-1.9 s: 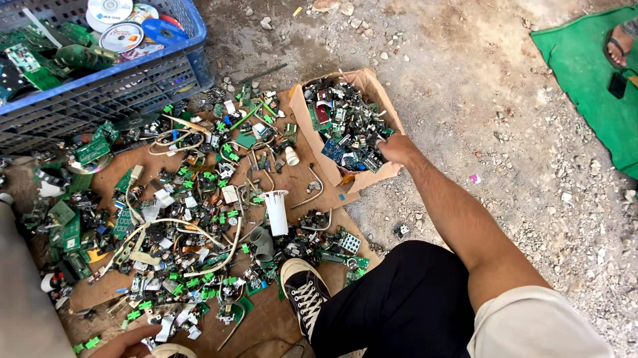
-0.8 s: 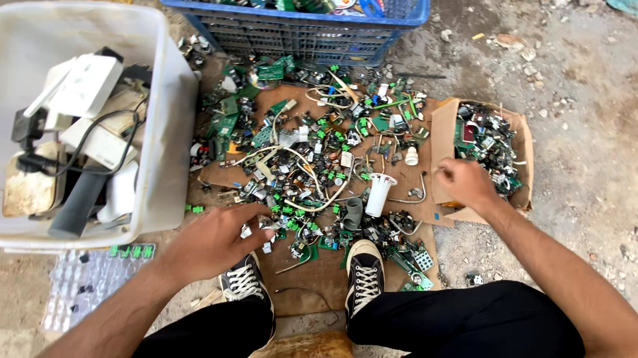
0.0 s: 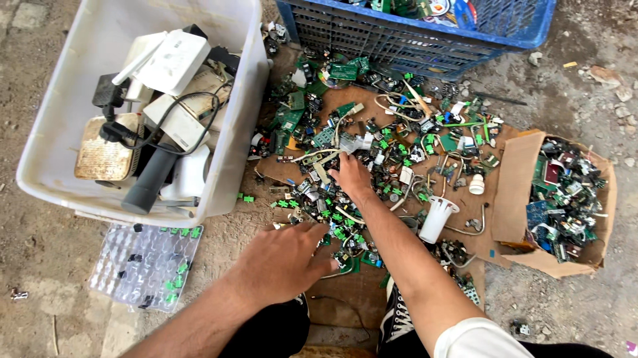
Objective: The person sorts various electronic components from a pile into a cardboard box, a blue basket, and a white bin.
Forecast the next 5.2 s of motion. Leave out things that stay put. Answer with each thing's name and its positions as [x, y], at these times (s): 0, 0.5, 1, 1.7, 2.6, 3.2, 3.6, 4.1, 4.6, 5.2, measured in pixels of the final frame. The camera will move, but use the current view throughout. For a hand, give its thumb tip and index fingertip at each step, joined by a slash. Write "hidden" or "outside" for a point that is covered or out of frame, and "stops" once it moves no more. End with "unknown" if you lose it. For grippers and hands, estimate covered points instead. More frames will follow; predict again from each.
small black electronic component: hidden [352, 178] [401, 263] [435, 321] [516, 229] [629, 235] [625, 248] hidden hidden hidden
left hand: [335, 264]/[325, 232] [336, 270]/[327, 238] [387, 307]/[401, 250] [431, 336]/[400, 346] [404, 305]/[388, 299] [341, 245]/[342, 238] [357, 246]/[360, 235] [362, 241]/[365, 232] [361, 239]/[356, 223] [331, 283]/[326, 240]
right hand: [332, 169]/[344, 155] [351, 183]/[347, 173] [418, 263]/[394, 233] [452, 328]/[423, 304] [526, 243]/[508, 232] [635, 226]/[619, 228] outside/[632, 240] [613, 234]/[604, 229] [504, 225]/[494, 217] [341, 153]/[336, 154]

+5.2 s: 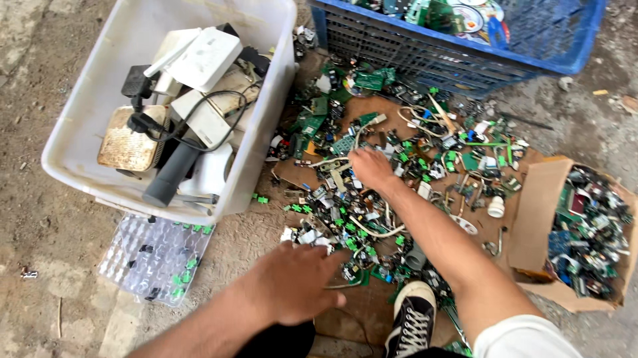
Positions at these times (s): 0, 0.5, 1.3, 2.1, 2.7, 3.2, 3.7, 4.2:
flat teal-green circuit board: [344, 145] [344, 145] [376, 209] [361, 193] [398, 22] hidden hidden hidden
left hand: [348, 300]/[344, 254] [340, 297]/[345, 267] [372, 279]/[347, 241] [362, 218]/[344, 229] [418, 14]/[408, 36] [362, 195]/[361, 195] [371, 278]/[372, 274] [344, 247]/[349, 246]
right hand: [360, 163]/[355, 163] [354, 148]/[340, 139] [387, 247]/[381, 237] [440, 330]/[422, 285] unknown

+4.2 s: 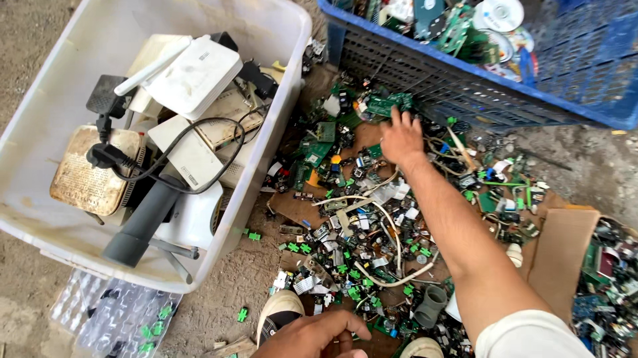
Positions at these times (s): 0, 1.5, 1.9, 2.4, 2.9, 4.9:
green circuit board with mounted components: [384, 104] [400, 310] [401, 210] [501, 32] hidden hidden
small stack of CDs: [368, 109] [368, 109] [368, 109] [368, 109] [368, 109] [379, 132]
left hand: [366, 348]/[367, 336] outside [419, 234]/[410, 239] [482, 51]/[452, 52] [420, 290]/[411, 286] [333, 326]/[330, 322]
right hand: [386, 140]/[382, 129] outside outside outside/[417, 331] outside [393, 147]/[391, 147]

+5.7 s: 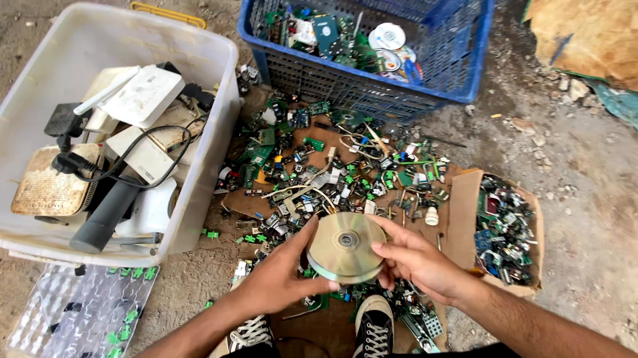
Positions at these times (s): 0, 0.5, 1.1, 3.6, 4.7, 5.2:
small stack of CDs: [347, 246] [371, 247] [384, 236] [410, 71] stops
left hand: [337, 287]/[314, 216] [357, 263]/[352, 270] [429, 311]/[405, 272] [384, 137]/[376, 142] [339, 284]/[329, 289] [331, 291]/[313, 291]
right hand: [374, 248]/[364, 215] [451, 264]/[398, 255] [462, 257]/[448, 292] [400, 278]/[375, 261] [376, 239]/[377, 242] [344, 203]/[341, 193]

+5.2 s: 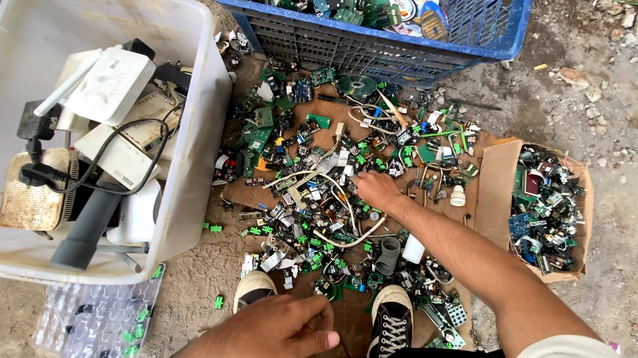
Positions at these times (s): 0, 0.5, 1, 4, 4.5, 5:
small black and blue component: hidden [356, 184] [346, 238] hidden hidden hidden
left hand: [335, 340]/[315, 332] [341, 338]/[329, 332] [330, 287]/[323, 223] [407, 311]/[400, 316] outside outside
right hand: [357, 194]/[354, 182] [353, 188]/[355, 187] [358, 232]/[348, 239] unknown

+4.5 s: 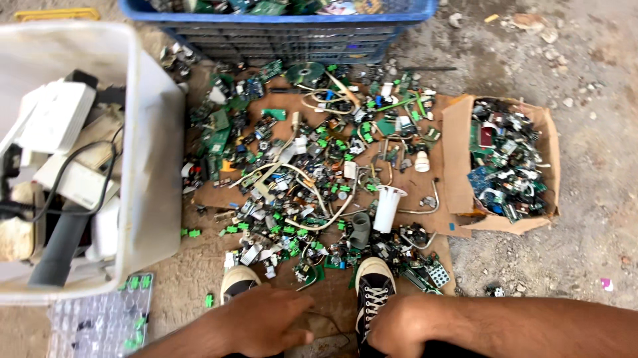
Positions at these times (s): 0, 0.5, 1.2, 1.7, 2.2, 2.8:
oblong black plastic component: hidden hidden hidden [309, 167] [294, 233] [306, 291]
left hand: [312, 341]/[303, 322] outside/[302, 348] outside/[310, 351] outside/[309, 347] [284, 275]/[265, 215] [306, 304]/[305, 286]
right hand: [400, 353]/[400, 348] [326, 183]/[331, 187] [308, 178]/[310, 152] [303, 173]/[307, 164] [291, 230]/[279, 215] [344, 348]/[334, 318]

